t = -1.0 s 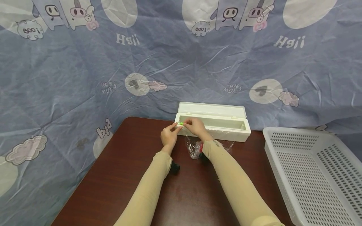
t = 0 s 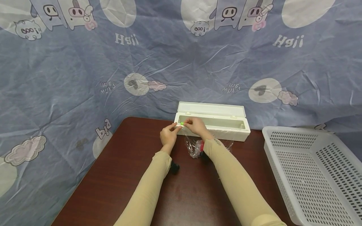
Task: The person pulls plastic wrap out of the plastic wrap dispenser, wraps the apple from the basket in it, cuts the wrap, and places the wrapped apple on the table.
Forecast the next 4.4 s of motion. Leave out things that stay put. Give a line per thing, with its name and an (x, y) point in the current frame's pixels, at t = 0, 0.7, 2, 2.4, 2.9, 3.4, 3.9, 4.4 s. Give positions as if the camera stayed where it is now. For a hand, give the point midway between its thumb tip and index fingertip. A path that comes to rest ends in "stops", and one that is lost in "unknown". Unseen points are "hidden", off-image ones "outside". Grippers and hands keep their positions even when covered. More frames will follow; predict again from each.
green slide cutter: (182, 124) (182, 124) (184, 124) (188, 124) (189, 124) (191, 125) (195, 125) (197, 125)
right hand: (188, 124) (188, 124) (190, 124) (194, 125) (195, 124) (197, 125) (201, 125) (203, 126)

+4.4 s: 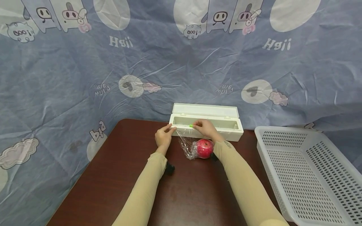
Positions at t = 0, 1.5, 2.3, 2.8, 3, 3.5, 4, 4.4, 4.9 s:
green slide cutter: (191, 126) (196, 126) (198, 126) (199, 126) (200, 126) (202, 127) stops
right hand: (197, 126) (201, 126) (204, 127) (205, 127) (206, 127) (208, 127) stops

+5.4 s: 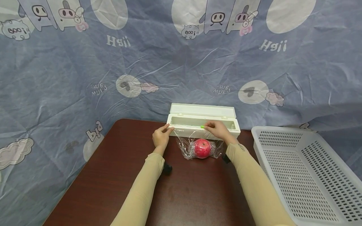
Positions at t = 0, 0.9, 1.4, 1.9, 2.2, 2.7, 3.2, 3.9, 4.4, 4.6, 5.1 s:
green slide cutter: (203, 127) (205, 127) (208, 127) (211, 127) (212, 127) (216, 127) (218, 128) (222, 128) (224, 128) (224, 128) (227, 129)
right hand: (208, 127) (210, 128) (214, 128) (217, 128) (218, 128) (221, 128) (225, 128) (227, 128) (230, 129) (230, 129) (234, 129)

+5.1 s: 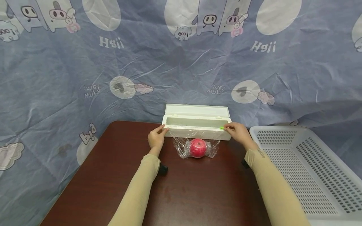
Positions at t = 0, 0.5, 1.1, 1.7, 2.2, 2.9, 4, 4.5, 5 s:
green slide cutter: (222, 128) (223, 128) (226, 128) (230, 128) stops
left hand: (170, 126) (170, 126) (170, 126) (170, 126) (170, 126) (168, 128) (187, 141) (193, 144) (196, 146)
right hand: (228, 128) (229, 128) (233, 128) (237, 128) (238, 128) (239, 131) (229, 138) (219, 143) (210, 147)

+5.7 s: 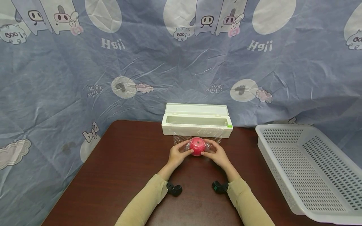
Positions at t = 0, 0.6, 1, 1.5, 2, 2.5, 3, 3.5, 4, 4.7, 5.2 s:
clear plastic wrap sheet: (197, 140) (197, 142) (196, 143) (196, 144) (196, 145) (196, 146) stops

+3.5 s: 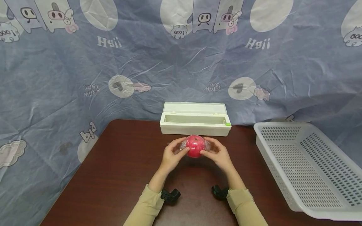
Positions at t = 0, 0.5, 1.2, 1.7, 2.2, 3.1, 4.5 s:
left hand: (192, 144) (194, 145) (195, 146) (195, 145) (193, 145) (193, 145) (200, 150)
right hand: (207, 145) (208, 144) (206, 145) (206, 145) (213, 142) (219, 140) (217, 138)

